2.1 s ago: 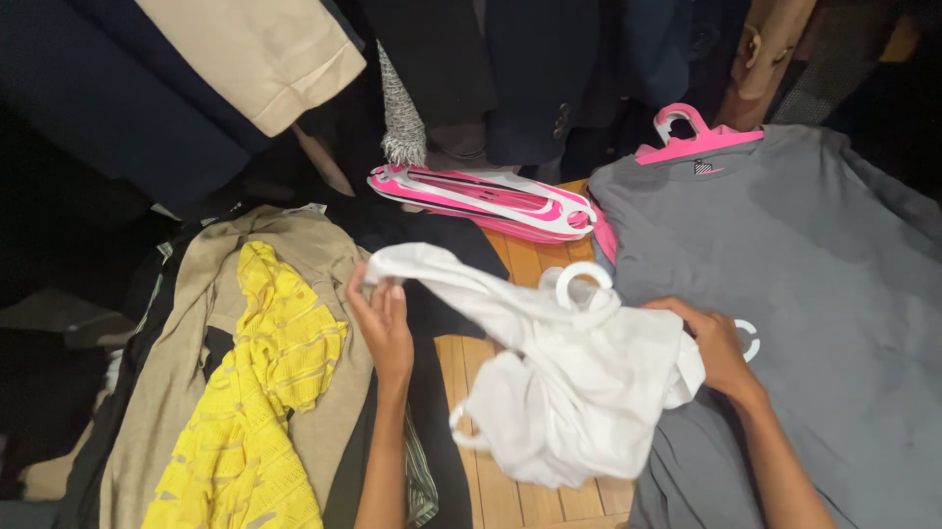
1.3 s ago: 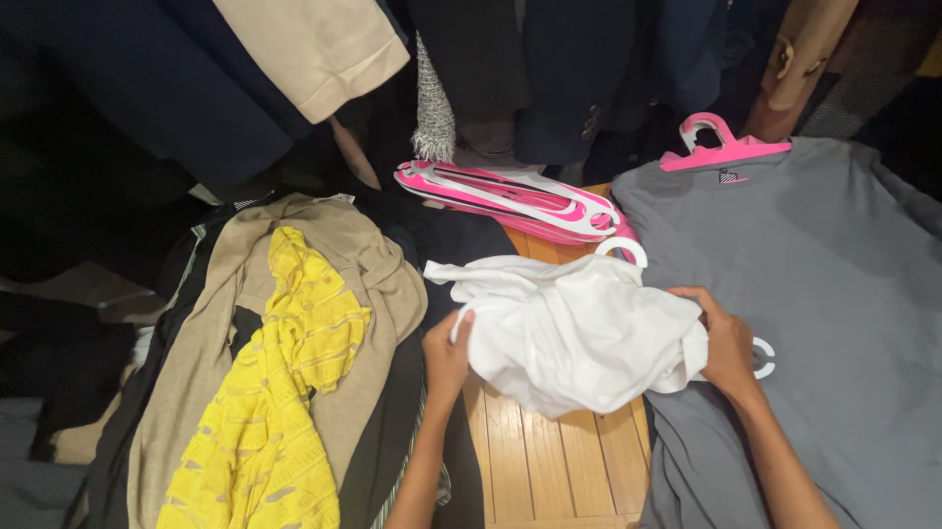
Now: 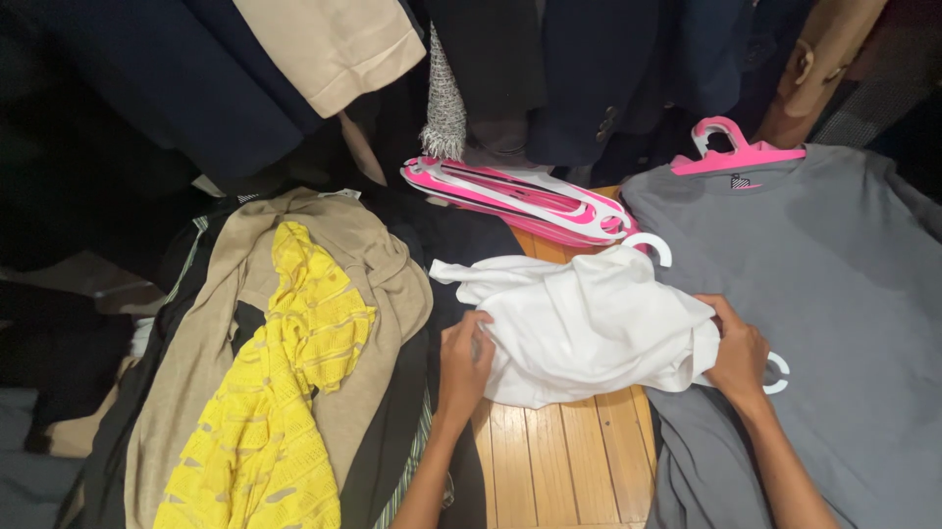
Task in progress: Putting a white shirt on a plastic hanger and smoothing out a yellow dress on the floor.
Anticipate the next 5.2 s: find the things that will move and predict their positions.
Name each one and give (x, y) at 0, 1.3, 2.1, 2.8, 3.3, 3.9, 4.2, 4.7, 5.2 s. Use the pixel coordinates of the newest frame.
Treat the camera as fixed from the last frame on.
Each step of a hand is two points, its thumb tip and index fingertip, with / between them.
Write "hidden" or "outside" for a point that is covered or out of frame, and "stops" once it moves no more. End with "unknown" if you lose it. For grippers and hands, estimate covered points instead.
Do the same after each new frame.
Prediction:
white V-neck T-shirt: (577, 331) (585, 334) (581, 354) (577, 341) (591, 331) (585, 348) (586, 348) (586, 350) (584, 340)
white plastic hanger: (636, 264) (635, 263) (624, 271) (641, 256) (654, 250) (617, 273) stops
left hand: (488, 336)/(490, 326) (539, 400)/(518, 420) (477, 322)/(496, 339) (469, 324)/(469, 338) (527, 384)/(516, 388) (541, 361)/(534, 361) (551, 376)/(538, 362) (554, 369)/(539, 368) (592, 426)/(592, 431)

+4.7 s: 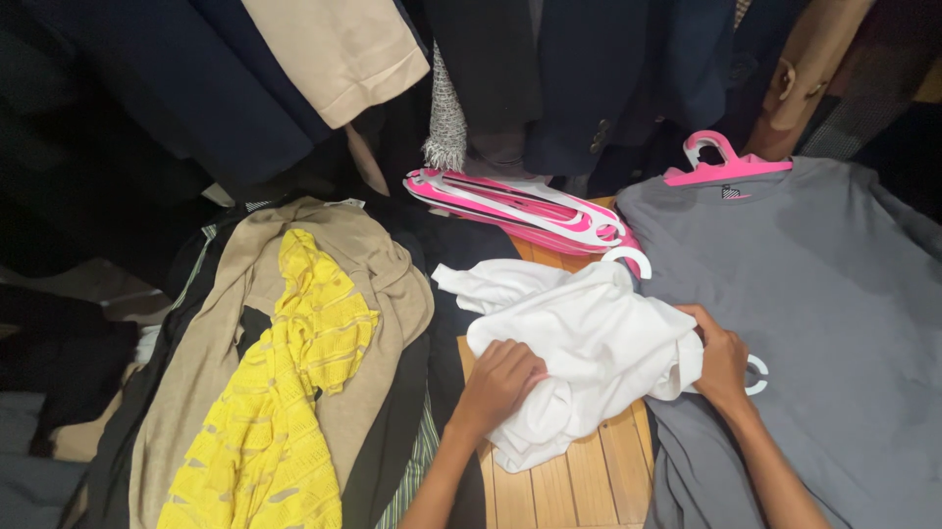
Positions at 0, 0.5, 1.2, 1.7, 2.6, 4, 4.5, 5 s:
white V-neck T-shirt: (581, 356) (580, 346) (581, 376) (586, 384) (586, 371) (588, 384) (587, 389) (587, 381)
white plastic hanger: (618, 276) (618, 284) (592, 310) (579, 326) (601, 319) (585, 343) (582, 343) (594, 331)
left hand: (550, 372)/(536, 372) (588, 428)/(588, 434) (548, 362)/(549, 340) (555, 372)/(552, 371) (499, 355)/(499, 340) (516, 350)/(526, 354) (520, 357)/(537, 353) (517, 346)/(497, 351)
right hand: (670, 341)/(672, 314) (679, 338)/(685, 318) (671, 347)/(663, 325) (664, 352)/(652, 330) (688, 340)/(681, 321) (674, 337)/(664, 326) (671, 339)/(661, 328) (679, 335)/(671, 321)

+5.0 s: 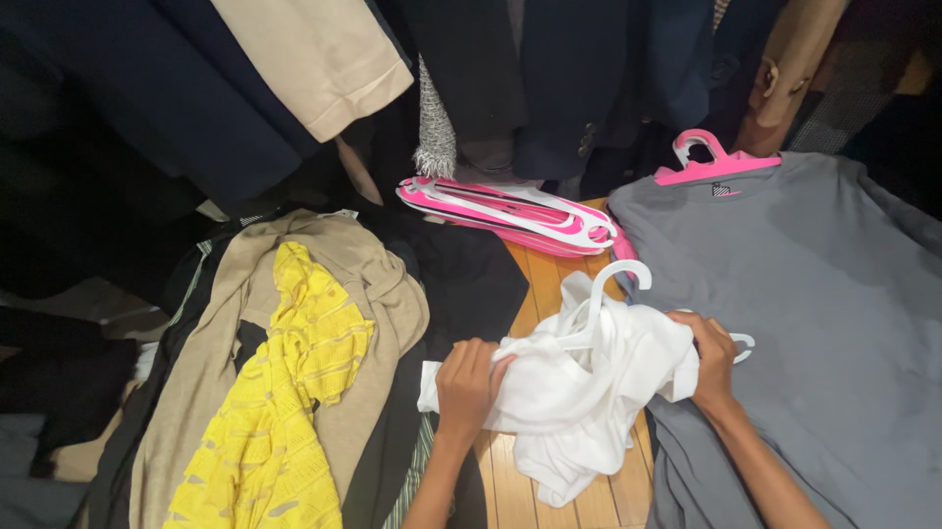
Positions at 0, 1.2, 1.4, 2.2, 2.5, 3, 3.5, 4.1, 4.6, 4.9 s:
white V-neck T-shirt: (586, 385) (602, 375) (595, 374) (591, 366) (599, 357) (591, 361) (603, 364) (574, 364) (578, 363) (571, 366)
white plastic hanger: (592, 335) (505, 355) (496, 347) (500, 351) (485, 336) (498, 341) (483, 332) (480, 320) (477, 324) (471, 316)
left hand: (514, 353)/(495, 359) (452, 379)/(438, 375) (445, 372)/(433, 370) (454, 376)/(437, 381) (444, 369)/(434, 373) (454, 369)/(441, 377) (443, 367)/(435, 372) (439, 357)/(424, 355) (432, 362)/(413, 356) (427, 357)/(406, 353)
right hand: (678, 336)/(669, 322) (731, 324)/(727, 300) (722, 311)/(746, 291) (728, 302)/(712, 290) (778, 299)/(739, 275) (677, 331)/(706, 293) (723, 310)/(771, 292) (641, 353)/(640, 347) (686, 338)/(686, 335) (694, 366)/(702, 349)

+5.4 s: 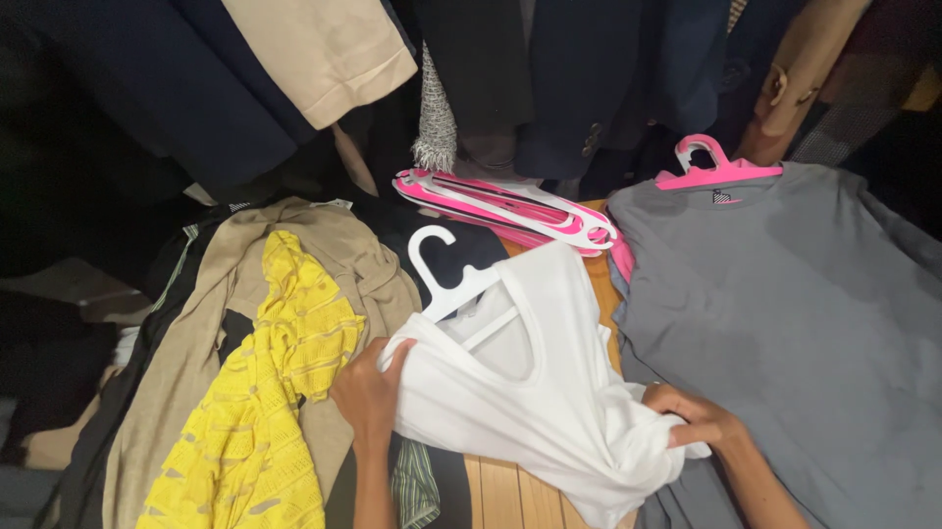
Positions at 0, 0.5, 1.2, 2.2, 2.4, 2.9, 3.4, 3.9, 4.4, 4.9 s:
white V-neck T-shirt: (545, 397) (556, 404) (561, 410) (566, 413) (572, 416) (565, 403) (564, 411) (569, 401) (535, 335) (579, 350)
white plastic hanger: (456, 300) (489, 329) (502, 344) (537, 343) (567, 349) (566, 337) (560, 345) (554, 335) (391, 268) (360, 262)
left hand: (409, 342)/(388, 347) (420, 364)/(399, 362) (439, 364)/(415, 364) (458, 370)/(440, 366) (464, 377)/(462, 367) (415, 353)/(423, 336) (457, 351)/(470, 349) (450, 351)/(452, 349) (345, 352)/(345, 340) (327, 349)/(319, 341)
right hand: (668, 442)/(661, 433) (691, 325)/(683, 302) (718, 330)/(705, 331) (699, 328)/(689, 303) (664, 337)/(660, 308) (708, 328)/(694, 320) (693, 336)/(673, 327) (677, 326)/(725, 303) (664, 333)/(661, 306) (724, 337)/(703, 301)

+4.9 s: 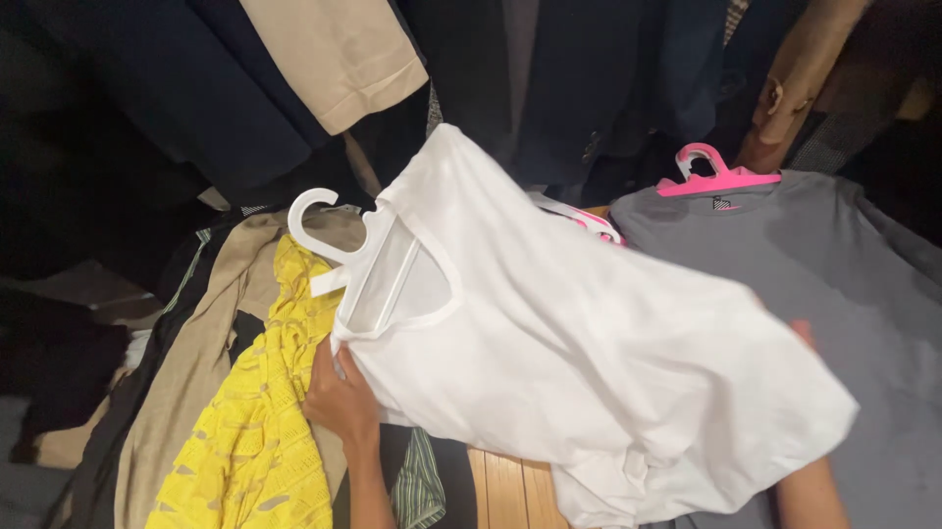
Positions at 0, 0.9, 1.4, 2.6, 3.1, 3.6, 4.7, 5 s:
white V-neck T-shirt: (581, 345) (572, 325) (527, 322) (543, 350) (727, 375) (853, 347) (729, 228) (726, 240)
white plastic hanger: (368, 262) (382, 264) (385, 261) hidden hidden (895, 203) (726, 138) (724, 151)
right hand: (723, 333)/(702, 299) (800, 285)/(787, 262) (644, 458)/(646, 349) (747, 410)/(735, 366) outside unknown

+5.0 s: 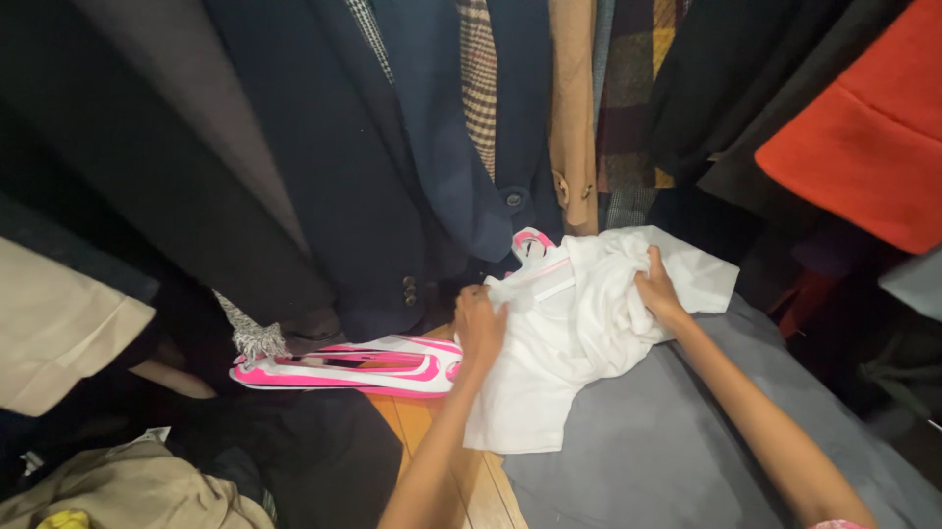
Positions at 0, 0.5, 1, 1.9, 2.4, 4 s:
white V-neck T-shirt: (586, 323) (607, 332) (645, 381) (677, 408) (676, 412) (691, 458)
left hand: (507, 307)/(489, 293) (618, 422)/(658, 450) (609, 440)/(619, 430) (579, 498)/(604, 486) outside outside
right hand: (640, 271)/(648, 243) (740, 315)/(743, 293) (855, 496)/(867, 521) (867, 398)/(843, 394) (923, 450)/(897, 437) (886, 511)/outside

